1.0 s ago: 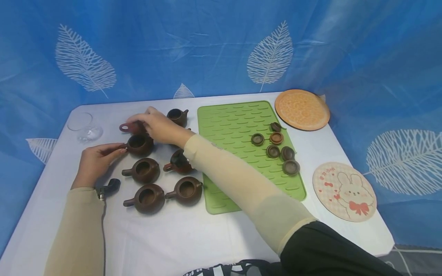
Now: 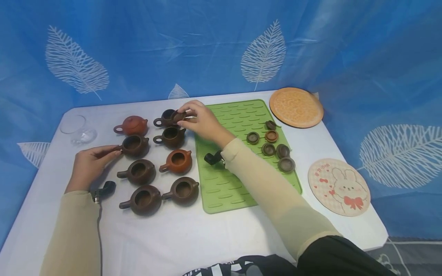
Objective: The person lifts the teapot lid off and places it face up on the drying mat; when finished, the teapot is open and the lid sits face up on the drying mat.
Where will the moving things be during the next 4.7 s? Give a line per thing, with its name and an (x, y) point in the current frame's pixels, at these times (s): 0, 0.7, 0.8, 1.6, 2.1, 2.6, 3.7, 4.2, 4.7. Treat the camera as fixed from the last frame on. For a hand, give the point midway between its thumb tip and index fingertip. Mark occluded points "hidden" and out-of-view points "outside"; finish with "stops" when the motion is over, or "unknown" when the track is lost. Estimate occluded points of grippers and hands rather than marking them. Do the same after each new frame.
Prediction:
dark brown teapot lid: (179, 117) (224, 120) (228, 123) (236, 138) (229, 143) (235, 144) (234, 147) stops
right hand: (179, 118) (226, 123) (231, 125) (239, 141) (231, 148) (238, 148) (235, 148) (235, 145) (228, 138)

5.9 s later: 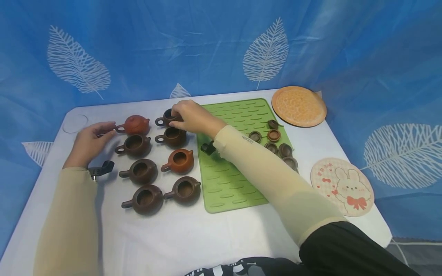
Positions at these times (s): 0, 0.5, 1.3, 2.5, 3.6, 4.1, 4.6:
red clay teapot lid: (135, 121) (135, 121) hidden (130, 122) (147, 104) (167, 99) (185, 102)
right hand: (172, 122) (147, 119) (127, 126) (132, 123) (146, 101) (164, 99) (184, 102)

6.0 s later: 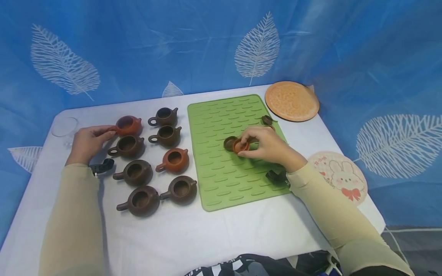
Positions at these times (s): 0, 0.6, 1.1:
red clay teapot lid: (240, 146) (237, 157) (237, 158)
right hand: (241, 152) (238, 162) (238, 161)

